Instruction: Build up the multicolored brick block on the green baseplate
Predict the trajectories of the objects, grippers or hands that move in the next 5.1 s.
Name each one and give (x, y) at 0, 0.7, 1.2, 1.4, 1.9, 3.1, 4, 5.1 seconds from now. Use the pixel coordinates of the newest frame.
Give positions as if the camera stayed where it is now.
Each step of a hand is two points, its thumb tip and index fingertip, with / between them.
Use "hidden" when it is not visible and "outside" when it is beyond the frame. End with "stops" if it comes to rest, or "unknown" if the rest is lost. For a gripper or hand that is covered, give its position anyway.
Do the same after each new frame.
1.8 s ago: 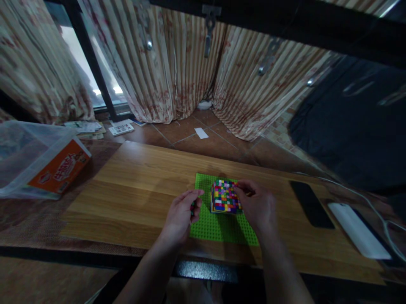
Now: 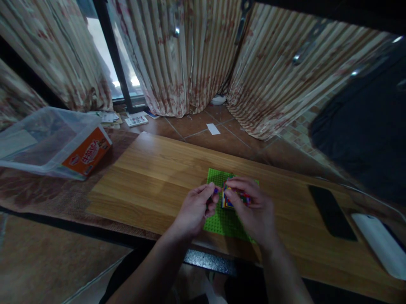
handful of small colored bricks: (209, 203) (207, 203) (206, 203) (198, 196) (203, 194) (202, 196) (210, 203) (207, 200)
small purple brick: (216, 191) (219, 193) (230, 191) (257, 182) (253, 185) hidden hidden hidden
small pink brick: hidden hidden hidden hidden hidden (205, 186) (218, 189) (256, 185)
left hand: (219, 184)/(220, 193) (219, 180)/(215, 200) (211, 182)/(217, 191) (201, 186)/(202, 183) (204, 186)/(207, 181) (204, 182)/(211, 184) (221, 185)/(218, 194) (217, 185)/(218, 189)
right hand: (229, 191)/(226, 187) (218, 197)/(215, 193) (233, 193)/(230, 191) (258, 185)/(258, 182) (255, 187)/(252, 186) (254, 180)/(252, 182) (222, 193)/(219, 187) (259, 188)/(255, 187)

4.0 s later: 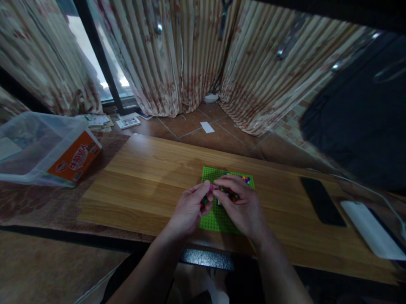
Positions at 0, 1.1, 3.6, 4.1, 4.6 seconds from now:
handful of small colored bricks: (204, 202) (201, 199) hidden (205, 195) (214, 193)
small pink brick: (212, 187) (249, 180) hidden hidden hidden
left hand: (214, 183)/(212, 192) (210, 183)/(212, 187) (218, 184)/(216, 185) (211, 182)/(213, 182) (223, 178)/(221, 180)
right hand: (216, 191)/(213, 185) (252, 183)/(249, 182) unknown

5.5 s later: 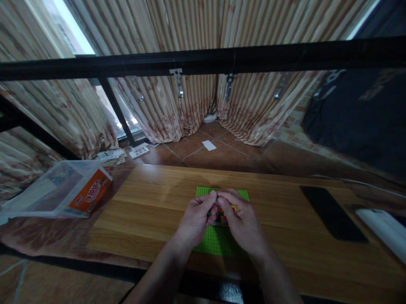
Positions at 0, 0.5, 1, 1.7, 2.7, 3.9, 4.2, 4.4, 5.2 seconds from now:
handful of small colored bricks: (210, 213) (196, 206) hidden hidden hidden (197, 209) (195, 211) (195, 212) (191, 212)
left hand: (218, 193)/(217, 208) (202, 192)/(205, 196) (210, 202)/(213, 201) (213, 202)/(216, 201) (214, 201)/(218, 199) (191, 194)/(200, 191) (188, 192)/(200, 191) (189, 193)/(200, 192) (202, 201)/(201, 211)
right hand: (219, 199)/(210, 198) (230, 196)/(228, 193) (215, 200)/(216, 199) (216, 199)/(217, 199) (213, 194)/(221, 195) (214, 201)/(211, 197) (203, 210)/(198, 200) (203, 206)/(201, 199) (206, 204)/(203, 203)

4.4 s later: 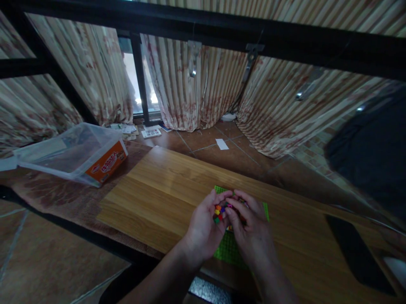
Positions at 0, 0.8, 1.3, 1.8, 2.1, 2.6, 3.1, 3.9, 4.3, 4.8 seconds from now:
left hand: (215, 191)/(229, 193) (237, 206)/(230, 214) (224, 200)/(226, 205) (226, 203)/(225, 206) (226, 202)/(225, 205) (231, 205)/(229, 208) (233, 206)/(231, 209) (231, 206)/(231, 210) (230, 205)/(231, 212) (234, 203)/(232, 210)
right hand: (230, 210)/(226, 201) (236, 208)/(230, 207) (254, 204)/(252, 200) (268, 206)/(262, 196) (262, 208)/(255, 207) (249, 207)/(240, 203) (243, 203)/(236, 203) (245, 197)/(248, 193) (239, 199)/(242, 197) (248, 197)/(241, 199)

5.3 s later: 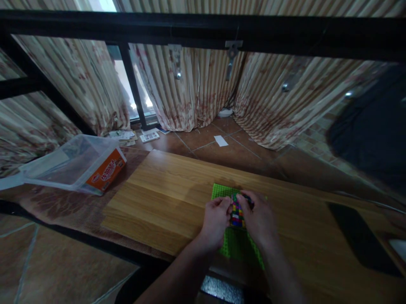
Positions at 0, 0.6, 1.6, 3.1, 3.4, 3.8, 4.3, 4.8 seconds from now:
left hand: (233, 197)/(230, 205) (231, 194)/(232, 202) (232, 204)/(234, 202) (235, 207)/(236, 206) (235, 206)/(236, 205) (235, 206)/(236, 205) (236, 205)/(237, 207) (240, 207)/(239, 207)
right hand: (239, 195)/(239, 194) (253, 201)/(243, 194) (252, 203)/(250, 199) (244, 203)/(241, 202) (244, 202)/(240, 201) (245, 203)/(242, 200) (245, 199)/(248, 203) (245, 200)/(246, 204)

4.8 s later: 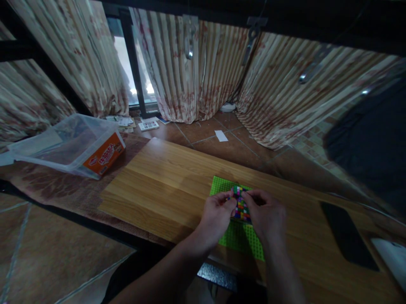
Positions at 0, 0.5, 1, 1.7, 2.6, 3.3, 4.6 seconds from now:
left hand: (240, 199)/(239, 199) (224, 187)/(229, 191) (205, 173)/(225, 176) (210, 174)/(232, 179) (234, 197)/(233, 194) (244, 202)/(242, 199) (204, 173)/(226, 176)
right hand: (245, 193)/(245, 197) (254, 191)/(252, 194) (226, 202)/(223, 200) (227, 200)/(220, 196) (252, 196)/(250, 195) (245, 195)/(245, 193) (222, 199)/(222, 194)

